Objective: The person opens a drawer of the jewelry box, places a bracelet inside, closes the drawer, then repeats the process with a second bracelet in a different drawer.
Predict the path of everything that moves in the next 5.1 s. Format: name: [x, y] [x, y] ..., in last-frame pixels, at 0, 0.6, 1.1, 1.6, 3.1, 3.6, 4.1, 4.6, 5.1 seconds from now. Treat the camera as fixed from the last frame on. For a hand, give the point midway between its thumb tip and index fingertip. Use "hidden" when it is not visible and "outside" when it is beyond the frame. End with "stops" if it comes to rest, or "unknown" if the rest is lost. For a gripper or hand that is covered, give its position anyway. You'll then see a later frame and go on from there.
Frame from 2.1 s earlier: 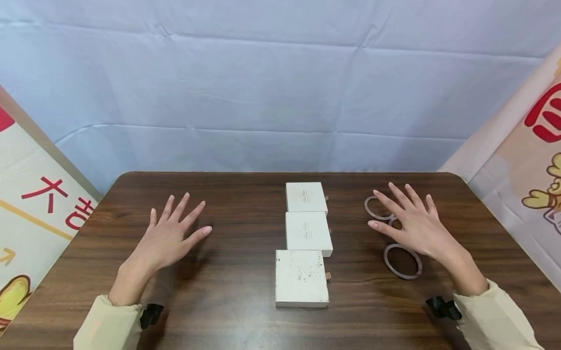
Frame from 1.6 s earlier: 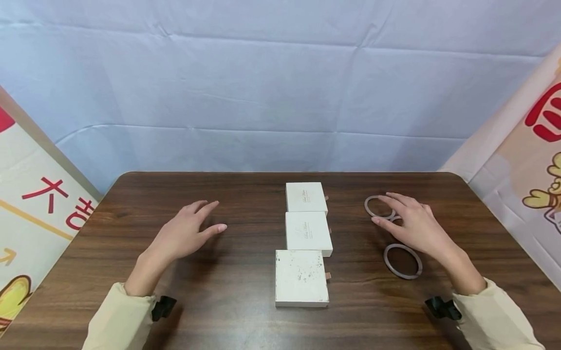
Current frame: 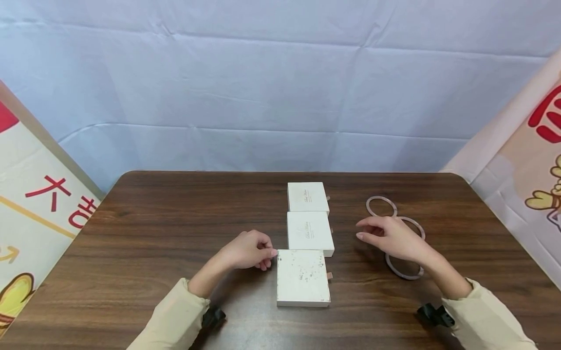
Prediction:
right hand: [363, 231] [361, 234] [355, 242] [347, 252] [337, 275] stops

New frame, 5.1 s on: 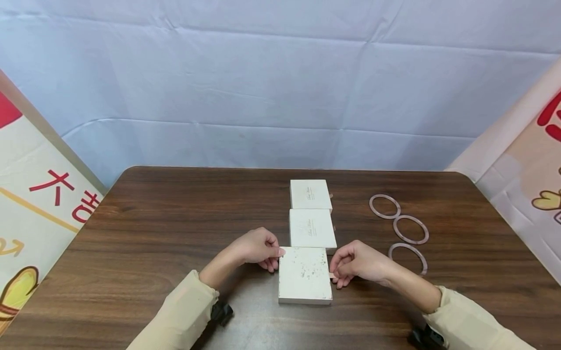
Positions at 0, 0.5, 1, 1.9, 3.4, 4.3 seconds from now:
black-lined jewelry box drawer with pink tab: [330, 275] [330, 275] [329, 275] [329, 275] [337, 275] [345, 276]
right hand: [340, 274] [340, 274] [339, 275] [340, 276] [358, 275] [373, 276]

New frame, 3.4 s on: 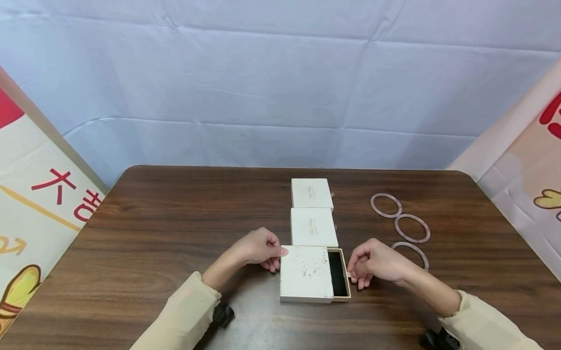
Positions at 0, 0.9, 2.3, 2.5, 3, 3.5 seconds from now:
black-lined jewelry box drawer with pink tab: [338, 274] [347, 275] [355, 275] stops
right hand: [359, 274] [374, 274] [386, 275] [386, 274] [394, 254] [409, 233]

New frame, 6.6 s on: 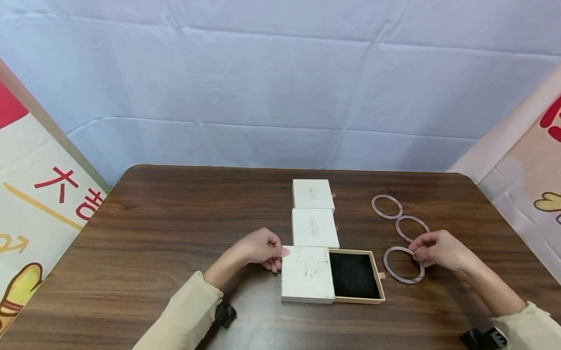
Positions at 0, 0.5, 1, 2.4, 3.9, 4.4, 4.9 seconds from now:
pale lilac bangle bracelet: [404, 264] [404, 261] [404, 253] [367, 270] [357, 274] stops
right hand: [417, 254] [420, 250] [420, 242] [379, 254] [374, 257] [381, 255] [386, 260]

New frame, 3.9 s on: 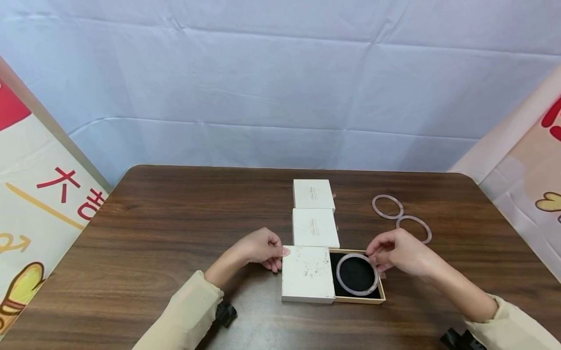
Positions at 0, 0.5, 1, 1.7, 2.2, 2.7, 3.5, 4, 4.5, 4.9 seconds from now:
right hand: [374, 257] [381, 255] [387, 260] [386, 271] [385, 274] [384, 275] [382, 274] [381, 274] [376, 272] [374, 272]

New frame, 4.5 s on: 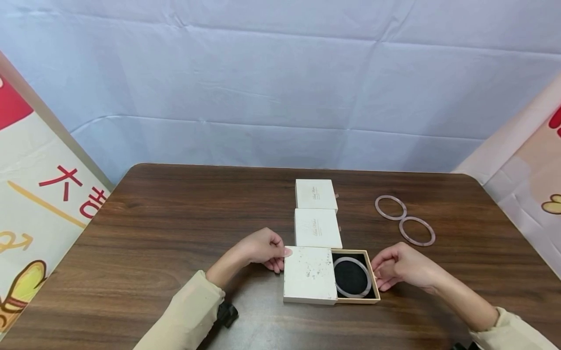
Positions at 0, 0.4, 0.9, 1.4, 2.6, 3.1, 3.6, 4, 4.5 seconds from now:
black-lined jewelry box drawer with pink tab: [355, 276] [354, 276] [352, 276] [349, 276] [342, 276] [339, 276] stops
right hand: [379, 274] [377, 273] [374, 273] [371, 273] [357, 273] [351, 272] [344, 273] stops

